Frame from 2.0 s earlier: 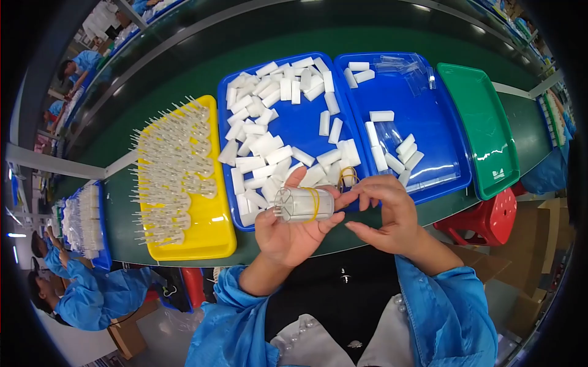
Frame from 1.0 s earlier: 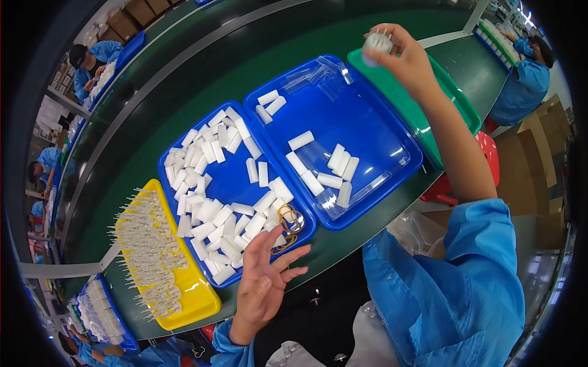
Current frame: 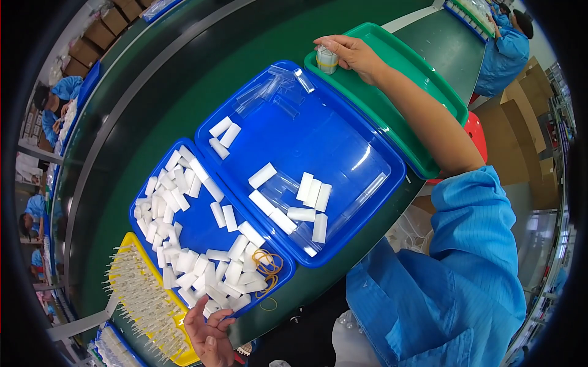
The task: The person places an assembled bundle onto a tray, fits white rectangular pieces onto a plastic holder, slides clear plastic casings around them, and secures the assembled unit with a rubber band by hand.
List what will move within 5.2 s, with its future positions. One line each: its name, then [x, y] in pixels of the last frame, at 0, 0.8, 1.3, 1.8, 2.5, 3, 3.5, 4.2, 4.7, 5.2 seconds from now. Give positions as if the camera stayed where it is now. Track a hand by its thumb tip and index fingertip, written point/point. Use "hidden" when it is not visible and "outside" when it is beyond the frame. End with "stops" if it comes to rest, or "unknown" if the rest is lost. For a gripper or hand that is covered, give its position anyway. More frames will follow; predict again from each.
white bundle in clear casing with rubber band: [327, 58] [325, 58] [326, 56] [296, 256] [285, 261] [294, 266] [299, 272] [306, 270] [288, 260] [358, 45]
left hand: [212, 339]/[195, 305] [162, 328]/[154, 317] [178, 327]/[174, 319] [317, 292]/[280, 275] [280, 279]/[276, 259] [289, 284]/[289, 270] [296, 290]/[293, 275] [302, 290]/[300, 274] [292, 278]/[283, 266] [262, 345]/[246, 329]
right hand: [324, 41]/[315, 43] [339, 41]/[324, 40] [321, 66]/[314, 41] [296, 275]/[295, 225] [315, 268]/[307, 261] [327, 264]/[314, 273] [330, 267]/[317, 279] [335, 269]/[324, 275] [324, 272]/[293, 237] [371, 45]/[370, 19]

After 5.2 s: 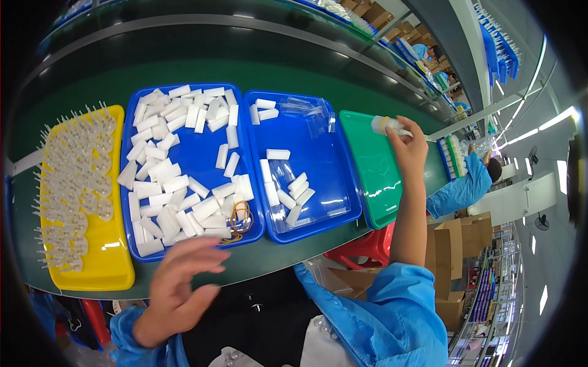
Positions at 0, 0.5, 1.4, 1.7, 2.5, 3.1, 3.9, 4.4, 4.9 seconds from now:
white bundle in clear casing with rubber band: [386, 126] [353, 121] stops
round plastic holder with prongs: hidden [106, 210] [106, 210] [98, 209] [179, 250] [194, 247] [192, 244] [192, 252] [193, 251]
white rectangular piece: hidden hidden hidden [189, 180] [224, 206] [223, 198] [221, 207] [228, 220] [221, 232]
left hand: [215, 289]/[215, 259] [79, 254]/[76, 240] [102, 276]/[97, 269] [111, 233]/[110, 212] [185, 271]/[173, 258] [189, 265]/[175, 247] [186, 259]/[175, 244] [188, 268]/[175, 250] [189, 266]/[177, 246]
right hand: [389, 131]/[399, 118] [351, 117]/[357, 113] [190, 188]/[180, 179] [196, 182]/[182, 171] [229, 207]/[238, 196] [226, 197]/[228, 177] [229, 203]/[225, 187] [242, 207]/[237, 199] [234, 219]/[233, 212]

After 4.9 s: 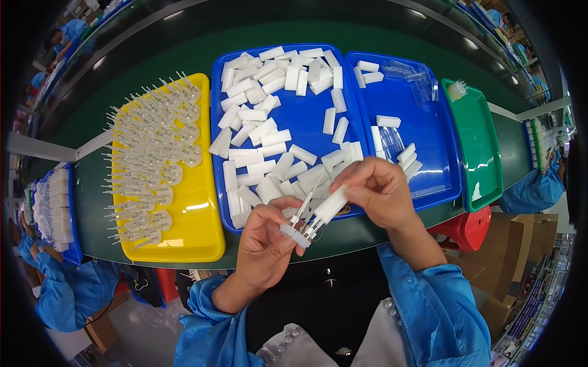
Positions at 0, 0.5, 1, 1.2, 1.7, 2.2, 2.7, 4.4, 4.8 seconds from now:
round plastic holder with prongs: [301, 227] [300, 229] [255, 234] [255, 235] [268, 230] [286, 228] [297, 232] [295, 245] [274, 249]
white rectangular piece: [332, 205] [315, 225] [272, 221] [271, 221] [280, 216] [298, 220] [308, 225] hidden hidden
white rectangular piece: hidden hidden [302, 151] [299, 150] [303, 147] [321, 165] [322, 179] [311, 237] [293, 242]
left hand: [293, 240]/[280, 219] [294, 243]/[286, 219] [266, 251]/[252, 243] [266, 249]/[258, 244] [273, 245]/[270, 237] [285, 245]/[287, 238] [291, 250]/[291, 241] [294, 255]/[288, 233] [274, 266]/[268, 251]
right hand: [348, 192]/[346, 184] [330, 220]/[332, 214] [308, 158]/[306, 148] [307, 150]/[302, 141] [317, 144]/[310, 140] [338, 170]/[335, 161] [340, 182]/[342, 172] [320, 249]/[327, 238] [314, 207]/[311, 199]

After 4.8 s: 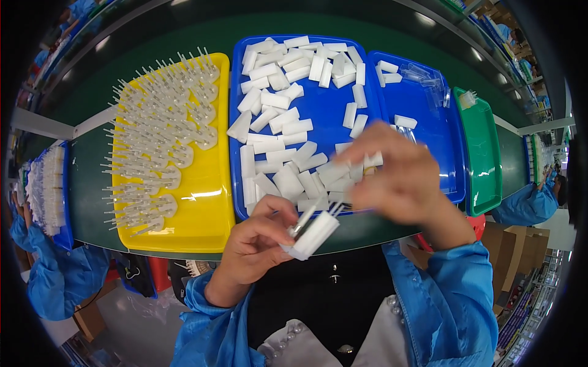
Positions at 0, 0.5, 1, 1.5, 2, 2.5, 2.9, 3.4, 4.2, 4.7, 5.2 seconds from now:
round plastic holder with prongs: [303, 239] [286, 227] [302, 225] [316, 227] [322, 234] [324, 237] [325, 234] [317, 233] [306, 242] [293, 238] [293, 235]
white rectangular piece: [316, 234] [296, 220] [314, 217] [329, 222] [335, 230] [339, 235] [342, 236] [338, 234] hidden hidden hidden
white rectangular piece: [297, 127] [301, 128] [334, 147] [345, 179] [351, 192] [350, 203] [341, 213] [331, 221] [310, 226] [298, 229] [299, 226]
white rectangular piece: [293, 139] [293, 139] [293, 139] [293, 139] [293, 139] [293, 139] [293, 139] [293, 139] [293, 139] [295, 135] [300, 123]
left hand: [294, 258]/[291, 243] [285, 247]/[282, 239] [297, 241]/[301, 234] [310, 242]/[319, 238] [312, 248]/[320, 241] [313, 253]/[321, 243] [315, 250]/[324, 243] [312, 246]/[305, 218] [301, 254]/[300, 234] [285, 260]/[280, 246] [287, 254]/[283, 241]
right hand: [345, 198]/[343, 189] [307, 136]/[305, 123] [347, 154]/[346, 145] [363, 185]/[361, 175] [366, 197]/[366, 189] [366, 207]/[368, 195] [357, 216]/[365, 215] [344, 224]/[350, 216] [325, 259]/[309, 239] [307, 139]/[307, 135] [314, 132]/[311, 128]

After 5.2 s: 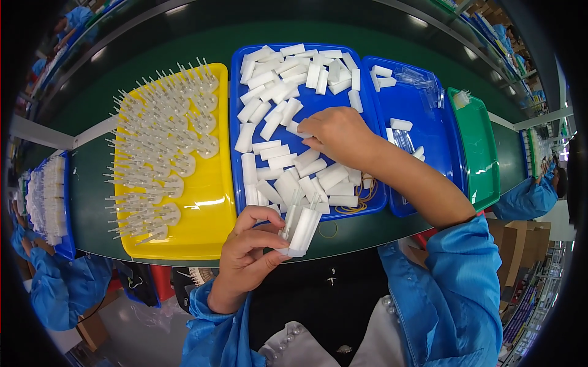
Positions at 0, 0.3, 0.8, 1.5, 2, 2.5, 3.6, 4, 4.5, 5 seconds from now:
round plastic holder with prongs: [296, 239] [300, 238] [299, 225] [305, 219] [306, 221] [311, 224] [293, 227] [287, 225] [298, 221] [309, 217]
white rectangular piece: [301, 229] [307, 230] [309, 217] [320, 216] [320, 219] [325, 222] hidden hidden hidden hidden
white rectangular piece: [299, 129] [299, 127] [316, 122] [329, 158] [325, 183] [324, 199] [293, 217] [286, 215] [303, 212] [321, 212]
white rectangular piece: [291, 111] [291, 111] [291, 111] [291, 111] [291, 111] [291, 111] [291, 111] [296, 121] [321, 125] [324, 155]
left hand: [290, 257]/[286, 245] [293, 257]/[290, 244] [298, 247]/[303, 239] [299, 241]/[314, 237] [303, 242]/[314, 238] [308, 245]/[317, 240] [290, 244]/[279, 234] [286, 240]/[275, 235] [294, 237]/[292, 234] [295, 237]/[310, 232]
right hand: [312, 138]/[309, 134] [314, 129]/[310, 126] [325, 125]/[316, 120] [332, 156]/[325, 141] [333, 179]/[322, 167] [336, 190]/[324, 178] [306, 133]/[294, 121] [306, 118]/[299, 112] [327, 130]/[310, 126] [324, 153]/[314, 137]

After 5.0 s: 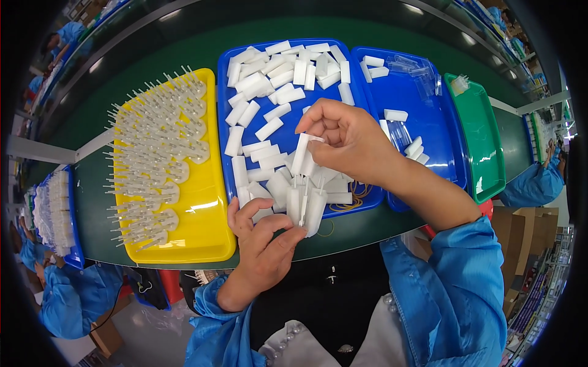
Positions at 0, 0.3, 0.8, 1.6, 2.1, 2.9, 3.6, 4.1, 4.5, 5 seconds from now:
round plastic holder with prongs: [303, 217] [301, 215] [304, 218] [303, 217] [306, 218] [315, 224] [307, 208] [324, 208] [321, 201] [301, 202]
white rectangular piece: [315, 211] [313, 210] [315, 214] [313, 213] [317, 215] [331, 222] hidden hidden hidden hidden
white rectangular piece: [305, 155] [305, 166] [305, 176] [299, 177] [309, 183] [322, 209] [318, 206] hidden hidden hidden
left hand: [290, 237]/[304, 232] [291, 237]/[305, 230] [292, 239]/[308, 233] [292, 238]/[311, 232] [297, 238]/[311, 232] [302, 242]/[314, 239] [301, 232]/[291, 191] [317, 231]/[315, 199] [322, 217]/[323, 194] [311, 213]/[307, 196]
right hand: [312, 151]/[301, 135] [308, 159]/[302, 148] [309, 171]/[305, 160] [303, 170]/[303, 162] [315, 179]/[316, 169] [336, 205]/[322, 192] [334, 209]/[332, 192] [338, 212]/[342, 200] [339, 213]/[342, 202] [383, 166]/[384, 160]

